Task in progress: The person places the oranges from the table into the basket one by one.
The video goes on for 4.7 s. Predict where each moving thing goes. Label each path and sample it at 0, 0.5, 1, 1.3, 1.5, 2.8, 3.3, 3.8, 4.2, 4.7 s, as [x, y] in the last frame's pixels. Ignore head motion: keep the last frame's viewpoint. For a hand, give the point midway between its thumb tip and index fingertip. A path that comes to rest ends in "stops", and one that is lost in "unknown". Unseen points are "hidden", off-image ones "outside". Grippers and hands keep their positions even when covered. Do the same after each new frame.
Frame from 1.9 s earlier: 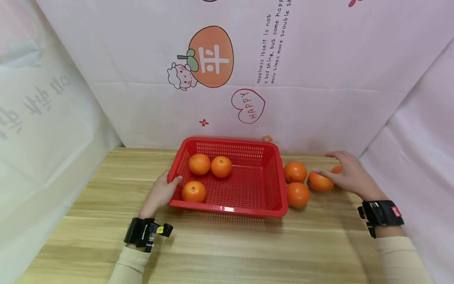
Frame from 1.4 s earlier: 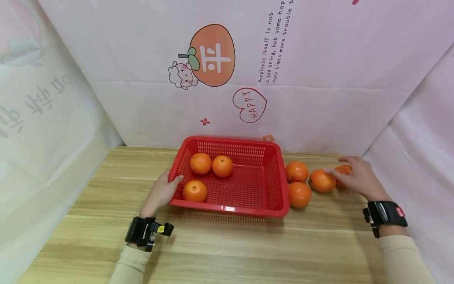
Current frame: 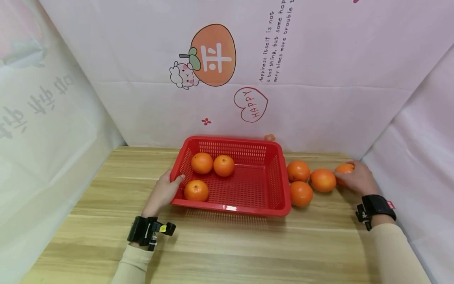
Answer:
orange: [345, 174] [345, 174] [346, 173] [346, 173] [347, 172] [345, 161] [339, 155] [331, 150] [322, 148] [307, 150]
right hand: [345, 167] [341, 168] [342, 168] [342, 168] [344, 168] [339, 156] [333, 150] [324, 147] [316, 146] [301, 148]

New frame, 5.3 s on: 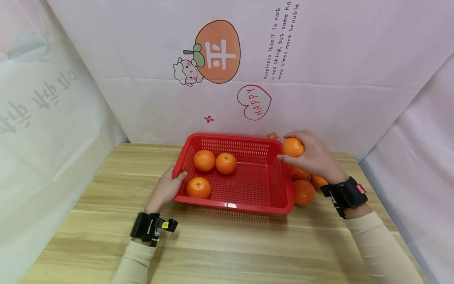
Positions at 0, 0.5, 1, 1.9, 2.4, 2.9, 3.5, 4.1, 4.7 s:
orange: [294, 148] [278, 148] [263, 149] [234, 162] [227, 175] [223, 180] [219, 184] stops
right hand: [285, 148] [270, 148] [256, 151] [227, 166] [222, 182] [219, 186] [217, 192] stops

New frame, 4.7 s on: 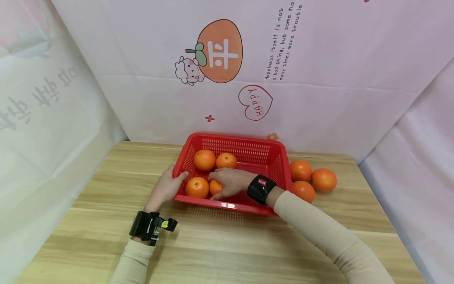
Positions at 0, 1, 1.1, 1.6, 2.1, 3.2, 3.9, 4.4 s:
right hand: [214, 192] [212, 187] [213, 185] [214, 179] [221, 172] [264, 157] [296, 158] [312, 164]

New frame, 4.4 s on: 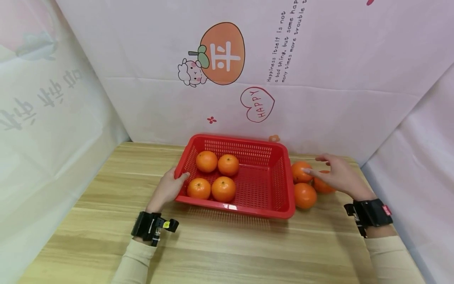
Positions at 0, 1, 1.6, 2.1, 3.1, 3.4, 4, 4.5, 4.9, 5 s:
orange: [324, 182] [332, 188] [333, 187] [332, 185] [327, 175] [324, 172] [314, 165] [304, 158] [293, 154] [287, 153]
right hand: [314, 166] [328, 185] [329, 188] [328, 186] [322, 176] [319, 174] [309, 166] [297, 159] [285, 156] [280, 154]

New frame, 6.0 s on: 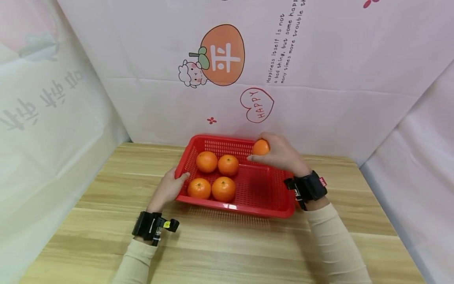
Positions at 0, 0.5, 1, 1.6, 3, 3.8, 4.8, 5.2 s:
orange: [262, 148] [252, 155] [249, 162] [247, 167] [250, 169] stops
right hand: [255, 153] [246, 159] [245, 165] [244, 174] [243, 172] [244, 170] [248, 160] [254, 156]

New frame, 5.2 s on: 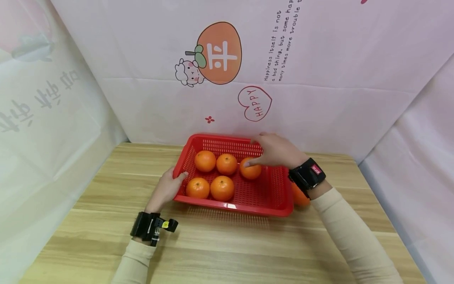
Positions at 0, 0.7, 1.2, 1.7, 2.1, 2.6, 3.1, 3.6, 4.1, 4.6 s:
right hand: [252, 155] [272, 154] [286, 162] [299, 169] [301, 182] [300, 190] [290, 202] [289, 202] [292, 202] [296, 198]

